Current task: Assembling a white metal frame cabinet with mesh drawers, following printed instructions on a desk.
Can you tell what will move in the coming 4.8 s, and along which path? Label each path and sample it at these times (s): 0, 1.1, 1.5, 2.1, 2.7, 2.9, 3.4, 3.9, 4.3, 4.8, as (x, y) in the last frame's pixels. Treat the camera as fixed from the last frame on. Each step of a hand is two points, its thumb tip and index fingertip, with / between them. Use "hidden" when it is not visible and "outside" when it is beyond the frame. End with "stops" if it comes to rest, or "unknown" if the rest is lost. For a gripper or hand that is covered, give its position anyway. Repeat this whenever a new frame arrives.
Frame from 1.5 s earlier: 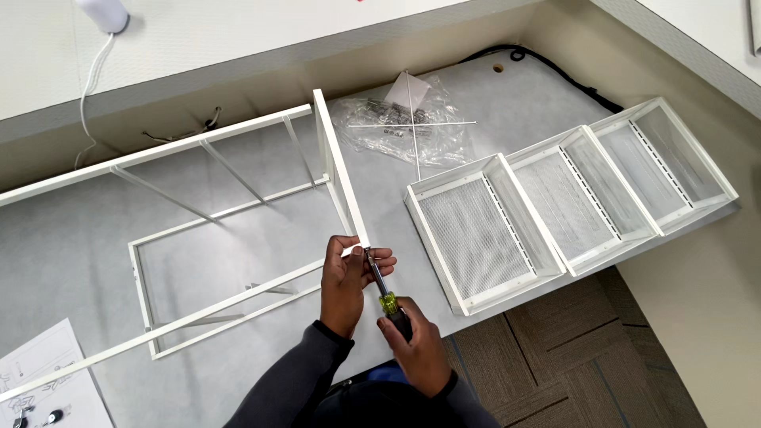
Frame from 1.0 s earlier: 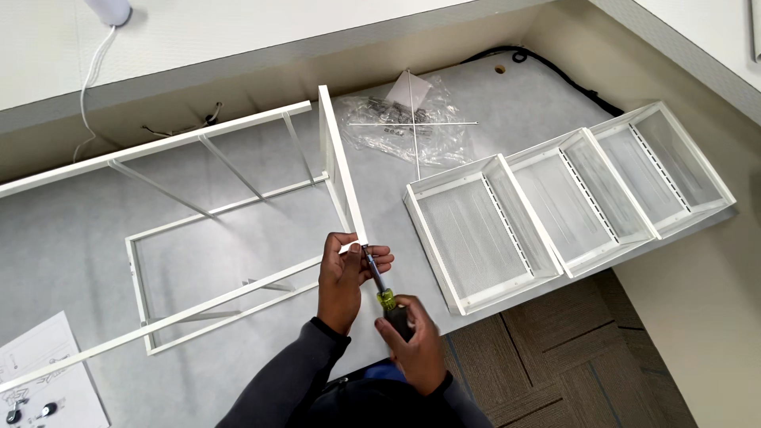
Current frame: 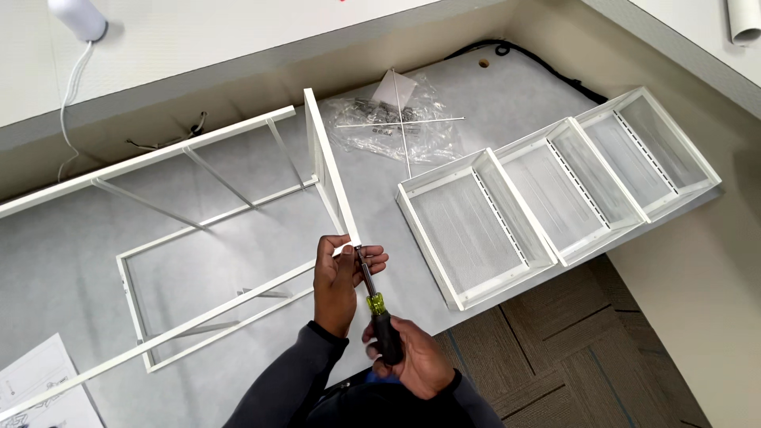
left hand: (346, 244)/(352, 245) (348, 243)/(354, 243) (348, 244)/(354, 245) (350, 245)/(356, 244) (349, 245)/(356, 244) (351, 244)/(356, 244) (359, 252)/(353, 244) (364, 247)/(353, 241) stops
right hand: (393, 317)/(369, 327) (401, 316)/(378, 333) (401, 315)/(377, 334) (401, 315)/(378, 334) (400, 315)/(381, 333) (379, 329)/(378, 314) (398, 314)/(374, 326) (400, 307)/(376, 322) (397, 313)/(379, 323) (388, 318)/(385, 321)

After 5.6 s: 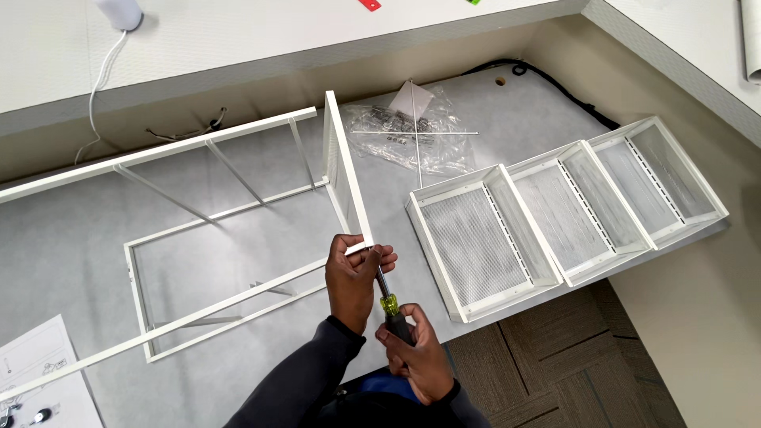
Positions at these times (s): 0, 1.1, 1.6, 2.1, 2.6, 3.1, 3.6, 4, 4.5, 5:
black and yellow screwdriver: (390, 306) (385, 304) (389, 305) (387, 304) (388, 305) (386, 307) (429, 297) (416, 288) (407, 290) (390, 335)
white metal cabinet frame: (200, 243) (195, 241) (196, 242) (196, 243) (197, 244) (196, 247) (180, 250) stops
left hand: (376, 246)/(364, 243) (371, 244)/(364, 240) (375, 245)/(363, 242) (374, 244)/(364, 241) (373, 246)/(365, 243) (373, 247)/(366, 245) (361, 260)/(365, 240) (271, 358)/(282, 350) outside outside
right hand: (379, 330)/(394, 324) (381, 329)/(395, 326) (389, 322)/(391, 314) (397, 316)/(386, 329) (382, 326)/(390, 321) (387, 330)/(380, 326) (418, 317)/(419, 313) (405, 306)/(404, 302) (393, 304)/(391, 302) (377, 347)/(376, 342)

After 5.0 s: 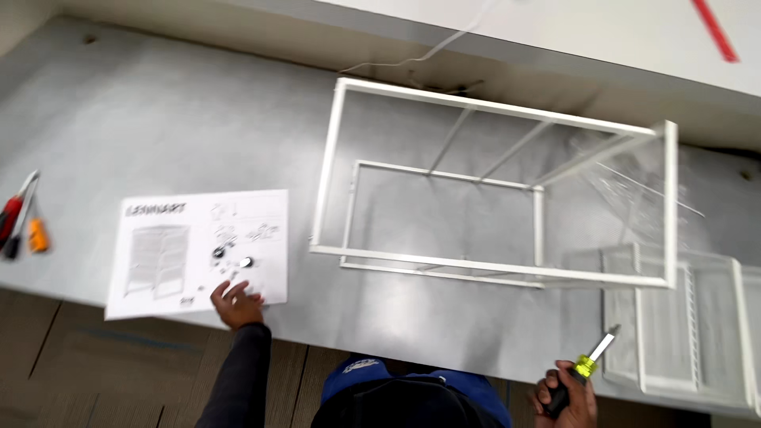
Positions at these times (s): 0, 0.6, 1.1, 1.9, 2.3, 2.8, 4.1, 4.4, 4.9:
black and yellow screwdriver: (583, 367) (638, 334) (625, 298) (680, 337) (727, 383) outside outside (750, 393) (706, 372)
white metal cabinet frame: (476, 200) (476, 200) (482, 190) (629, 254) (571, 242) (612, 257) stops
white square mesh panel: (604, 218) (604, 218) (629, 216) outside outside outside stops
left hand: (238, 291)/(230, 283) (486, 304)/(480, 281) (497, 249)/(498, 263) (568, 186)/(560, 215) (545, 181)/(531, 204) (546, 199)/(517, 185) outside outside outside
right hand: (561, 371)/(561, 365) (609, 319)/(621, 329) (592, 292)/(607, 302) (687, 346)/(659, 337) (730, 400)/(708, 372) outside outside (662, 368)/(678, 349) (611, 355)/(619, 339)

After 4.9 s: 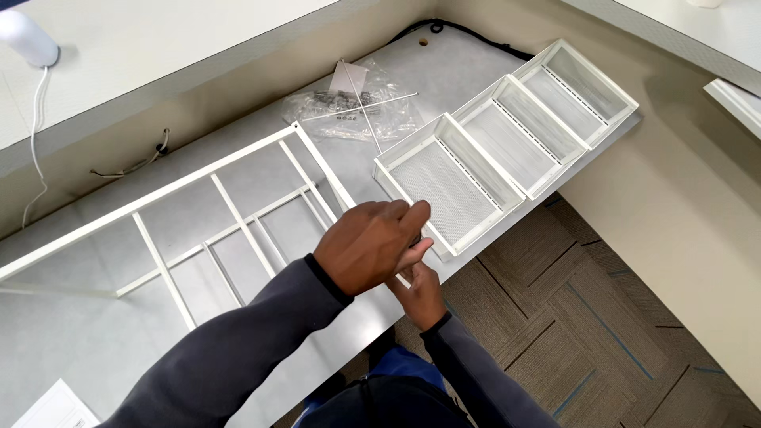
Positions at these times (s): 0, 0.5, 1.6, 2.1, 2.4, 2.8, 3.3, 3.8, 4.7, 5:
black and yellow screwdriver: (414, 241) (404, 246) (399, 236) (404, 245) (405, 243) (407, 240) (400, 239) (393, 239) (402, 242) (397, 237)
left hand: (431, 243)/(414, 223) (399, 246)/(401, 239) (399, 250)/(393, 222) (395, 256)/(412, 233) (400, 248)/(411, 226) (388, 249)/(401, 225) (395, 254)/(399, 241) (365, 218)/(374, 197) (384, 250)/(386, 248) (383, 248)/(384, 245)
right hand: (382, 273)/(385, 253) (379, 255)/(387, 227) (380, 254)/(387, 231) (386, 254)/(398, 227) (385, 259)/(395, 225) (384, 255)/(386, 230) (384, 262)/(378, 236) (374, 258)/(384, 228) (423, 225)/(408, 202) (390, 227)/(411, 208)

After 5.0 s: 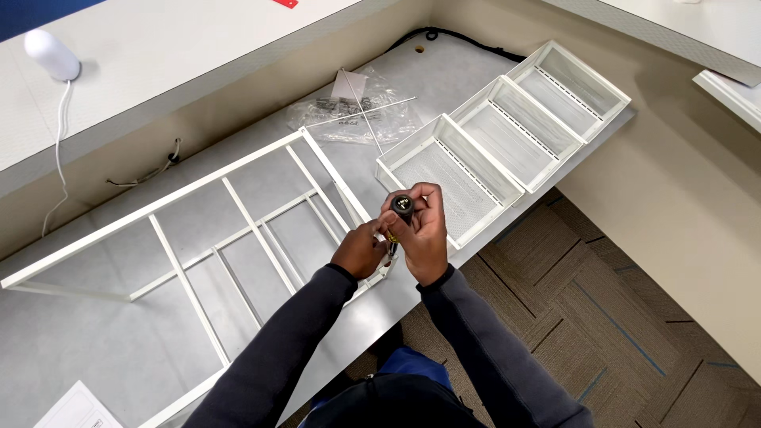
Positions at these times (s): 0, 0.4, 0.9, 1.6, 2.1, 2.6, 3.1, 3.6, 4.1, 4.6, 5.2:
black and yellow screwdriver: (397, 224) (400, 222) (398, 221) (396, 220) (402, 216) (398, 218) (408, 218) (395, 252) (393, 256) (413, 249) (425, 267)
right hand: (389, 213)/(409, 196) (393, 211)/(411, 197) (419, 196)/(390, 190) (416, 200)/(389, 180) (394, 204)/(402, 187) (419, 199)/(389, 184) (436, 194)/(414, 181) (386, 259)/(395, 255) (399, 264)/(396, 251) (400, 254)/(400, 249) (405, 250)/(405, 245)

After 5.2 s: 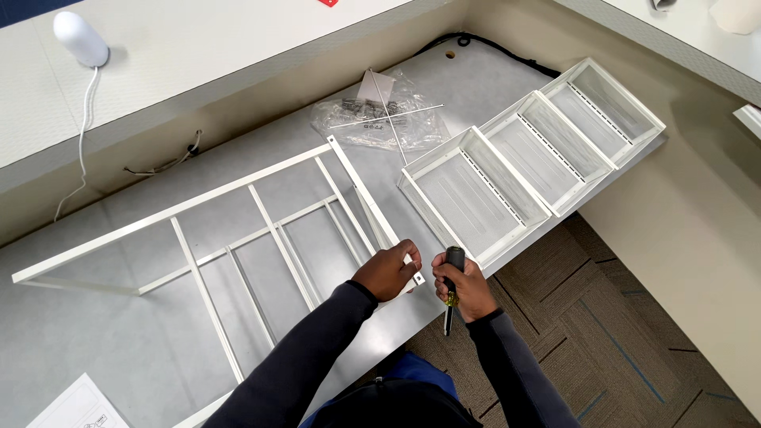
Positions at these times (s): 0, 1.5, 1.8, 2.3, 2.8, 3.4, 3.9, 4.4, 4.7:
black and yellow screwdriver: (452, 289) (473, 216) (474, 198) (478, 168) (471, 176) (435, 197) (405, 189) (400, 189) (396, 200)
white metal cabinet frame: (230, 271) (227, 282) (231, 280) (234, 277) (203, 290) (188, 292) (181, 296) stops
white square mesh panel: (372, 214) (413, 197) (416, 190) (408, 173) (397, 181) (367, 185) (345, 180) (346, 182) (344, 188)
left hand: (415, 262)/(415, 264) (404, 294)/(404, 283) (405, 295)/(404, 285) (404, 296)/(394, 291) (386, 305)/(370, 305) (362, 305)/(347, 305) (352, 298)/(342, 297) (357, 323)/(356, 313) (366, 351)/(367, 341)
right hand: (433, 270)/(432, 264) (468, 218)/(476, 217) (470, 202)/(478, 202) (466, 166)/(481, 183) (455, 177)/(470, 189) (429, 199)/(438, 208) (407, 199)/(415, 195) (411, 195)/(412, 188) (408, 205)/(407, 199)

